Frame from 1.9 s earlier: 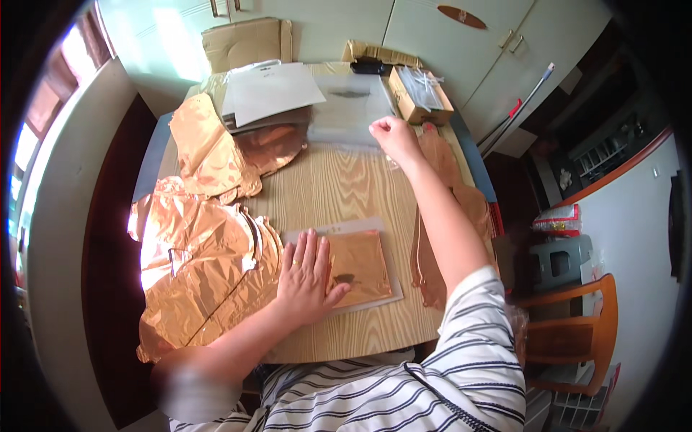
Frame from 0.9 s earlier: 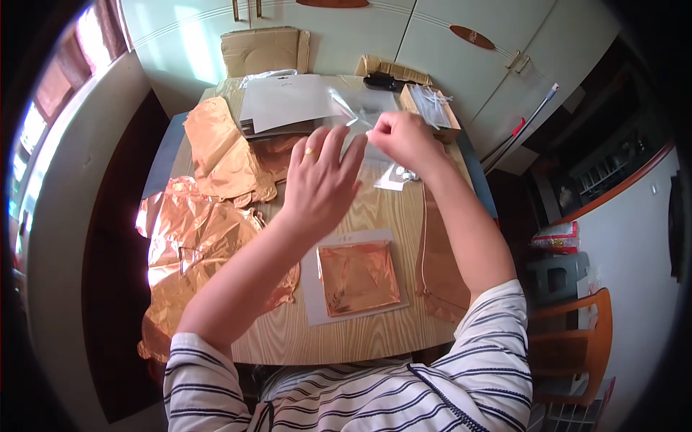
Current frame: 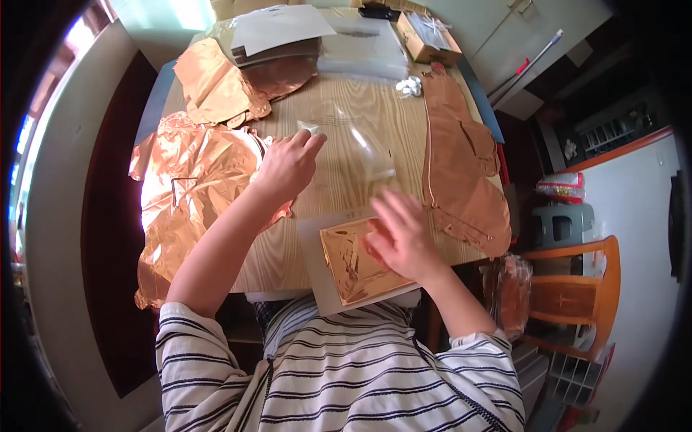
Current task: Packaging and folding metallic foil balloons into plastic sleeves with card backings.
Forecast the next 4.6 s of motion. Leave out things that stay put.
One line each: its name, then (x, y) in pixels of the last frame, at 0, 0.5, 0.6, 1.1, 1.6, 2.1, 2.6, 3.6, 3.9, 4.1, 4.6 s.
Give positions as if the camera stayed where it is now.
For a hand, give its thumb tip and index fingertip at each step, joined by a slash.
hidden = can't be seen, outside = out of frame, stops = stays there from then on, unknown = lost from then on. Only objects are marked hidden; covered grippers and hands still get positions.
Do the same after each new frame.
folded copper foil balloons on white backing card: (360, 259) (365, 260) (363, 260) (366, 281) (377, 259) (372, 258) (358, 268) (355, 316) (349, 308) (352, 277) (356, 261)
clear plastic sleeve with warning text: (346, 151) (353, 158) (354, 161) (365, 183) (355, 199) (362, 194) (349, 203) (350, 301) (347, 299) (350, 270) (355, 258)
left hand: (308, 152)/(320, 140) (314, 174)/(328, 161) (315, 178)/(330, 163) (332, 206)/(343, 192) (338, 231)/(342, 217) (360, 249)/(365, 236) (308, 232)/(308, 219) (293, 338)/(309, 337) (303, 350)/(303, 316) (318, 340)/(295, 288) (317, 312)/(293, 272)
right hand: (376, 228)/(382, 207) (388, 280)/(371, 271) (384, 280)/(371, 275) (393, 294)/(392, 288) (389, 280)/(385, 271) (381, 280)/(378, 270) (372, 291)/(369, 282) (414, 307)/(398, 306) (406, 312)/(388, 315) (401, 296)/(390, 286) (392, 311)/(401, 279)

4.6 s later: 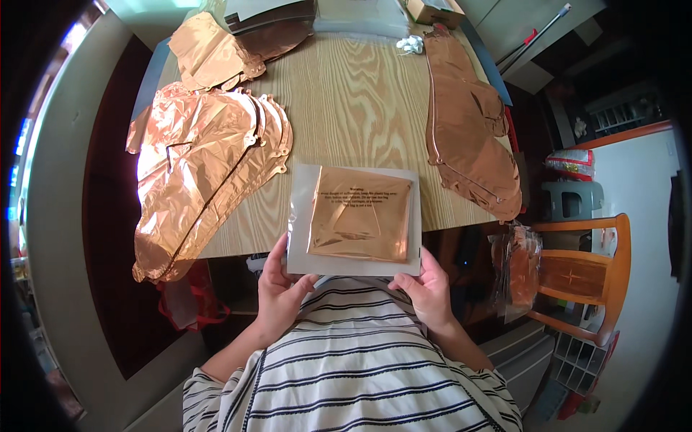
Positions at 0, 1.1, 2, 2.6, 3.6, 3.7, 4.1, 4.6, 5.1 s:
folded copper foil balloons on white backing card: (357, 218) (360, 203) (359, 210) (361, 214) stops
left hand: (315, 275)/(290, 232) (328, 254)/(324, 220) (327, 267)/(322, 238) (361, 211)/(341, 160) (355, 160)/(341, 170) (355, 160)/(344, 167) (354, 156)/(344, 167) (360, 157)/(347, 161) (359, 159)/(347, 166)
right hand: (396, 274)/(405, 240) (391, 250)/(395, 229) (411, 266)/(418, 255) (370, 259)/(353, 258) (373, 269)/(356, 269) (374, 267)/(358, 267) (378, 264)/(367, 262) stops

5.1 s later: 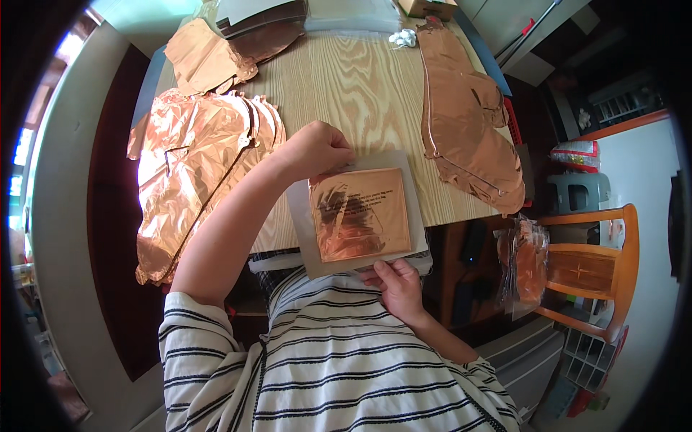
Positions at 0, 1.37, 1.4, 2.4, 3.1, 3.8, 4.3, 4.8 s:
folded copper foil balloons on white backing card: (358, 214) (363, 203) (363, 203) (345, 189) (340, 160) stops
clear plastic sleeve with warning text: (358, 214) (363, 203) (363, 203) (345, 189) (340, 160) stops
left hand: (353, 155)/(341, 163) (368, 217)/(356, 163) (366, 226)/(353, 169) (325, 242)/(329, 195) (323, 213)/(332, 177) (327, 214)/(331, 180) (330, 203)/(332, 193) (336, 202)/(338, 193)
right hand: (379, 261)/(369, 262) (375, 252)/(367, 247) (375, 252)/(367, 247) (391, 234)/(412, 219) unknown

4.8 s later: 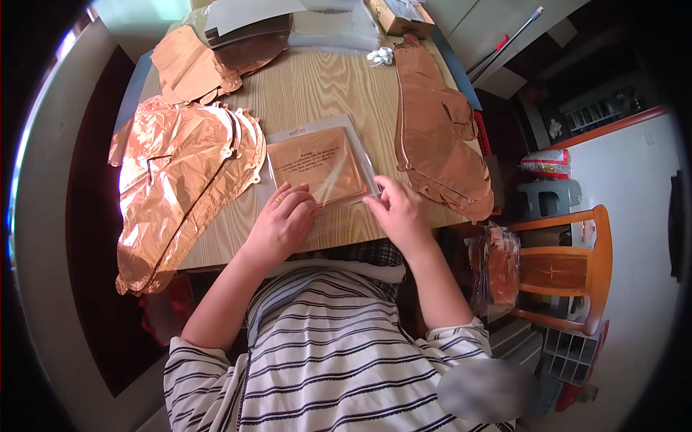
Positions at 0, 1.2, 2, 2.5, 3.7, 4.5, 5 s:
folded copper foil balloons on white backing card: (316, 170) (322, 183) (325, 187) (324, 183) (320, 187) (320, 187) (326, 214)
clear plastic sleeve with warning text: (316, 170) (322, 183) (325, 187) (324, 183) (320, 187) (320, 187) (326, 214)
left hand: (314, 213)/(316, 204) (340, 242)/(354, 225) (337, 246)/(356, 230) (340, 245)/(356, 225) (208, 303)/(207, 307) (235, 312)/(221, 299) (286, 271)/(282, 264)
right hand: (366, 204)/(377, 184) (386, 239)/(392, 234) (386, 248)/(392, 243) (371, 282)/(376, 281) (366, 234)/(374, 229) (374, 252)/(366, 211) (378, 253)/(379, 245)

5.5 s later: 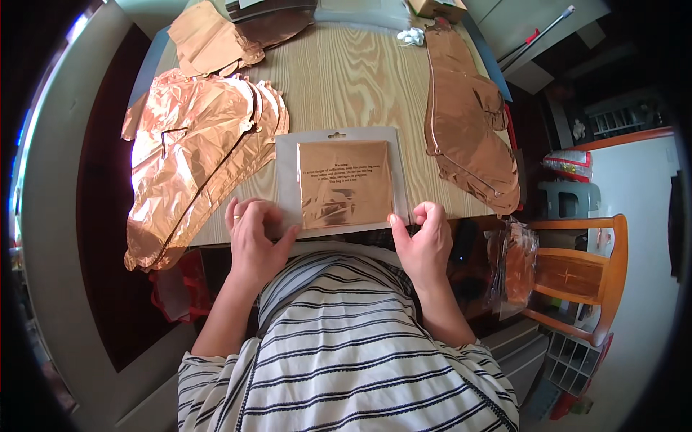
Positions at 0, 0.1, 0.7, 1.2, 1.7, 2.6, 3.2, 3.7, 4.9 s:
folded copper foil balloons on white backing card: (342, 184) (342, 184) (338, 210) (464, 226) (506, 170) hidden hidden hidden hidden
clear plastic sleeve with warning text: (342, 184) (342, 184) (338, 210) (464, 226) (506, 170) hidden hidden hidden hidden
copper foil letter A balloon: (187, 146) (187, 146) (187, 146) (187, 146) (187, 146) (187, 146) (187, 146) (179, 154) (181, 159)
left hand: (291, 229)/(278, 216) (284, 228)/(273, 214) (316, 238)/(323, 226) (370, 230)/(392, 224) (309, 223)/(313, 212) (194, 212)/(185, 188) (199, 204)/(195, 184) (140, 260)/(134, 234) (167, 267)/(165, 241)
right hand: (395, 219)/(418, 211) (391, 226)/(418, 217) (389, 263)/(402, 232) (507, 253)/(507, 236) (505, 184)/(507, 184) (516, 181)/(516, 176) (338, 182)/(337, 174) (227, 164)/(214, 141) (254, 149)/(245, 124)

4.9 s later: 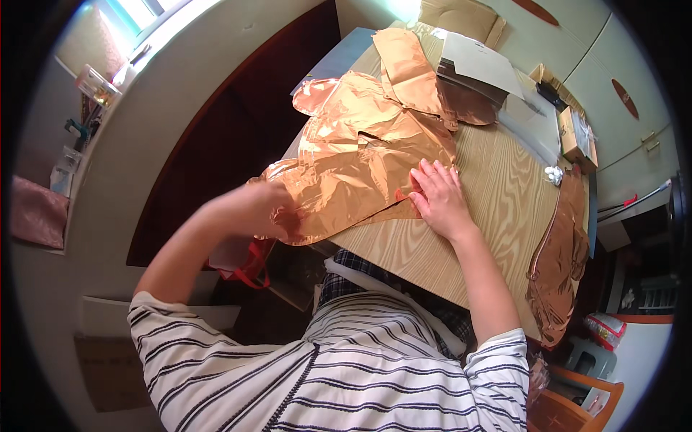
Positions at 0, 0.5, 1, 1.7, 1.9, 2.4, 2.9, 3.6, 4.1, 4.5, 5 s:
copper foil letter A balloon: (351, 160) (355, 158) (373, 138) (331, 41) (343, 9) (421, 136) (441, 153) (498, 212) (477, 212) (495, 223) (495, 223)
copper foil letter A balloon: hidden hidden (307, 201) (358, 142) (359, 140) (333, 168) (343, 159) (359, 148) (371, 148) (369, 142) (369, 142)
left hand: (283, 235)/(293, 213) (293, 226)/(284, 220) (289, 147)/(287, 141) outside unknown
right hand: (412, 195)/(415, 170) (408, 193)/(411, 173) (333, 232)/(336, 213) (366, 187)/(392, 172) (363, 181)/(387, 174) (480, 165)/(461, 171) (482, 183)/(481, 186) (533, 254)/(533, 259) (488, 263)/(506, 233) (547, 224)/(550, 224) (557, 214)/(561, 222)

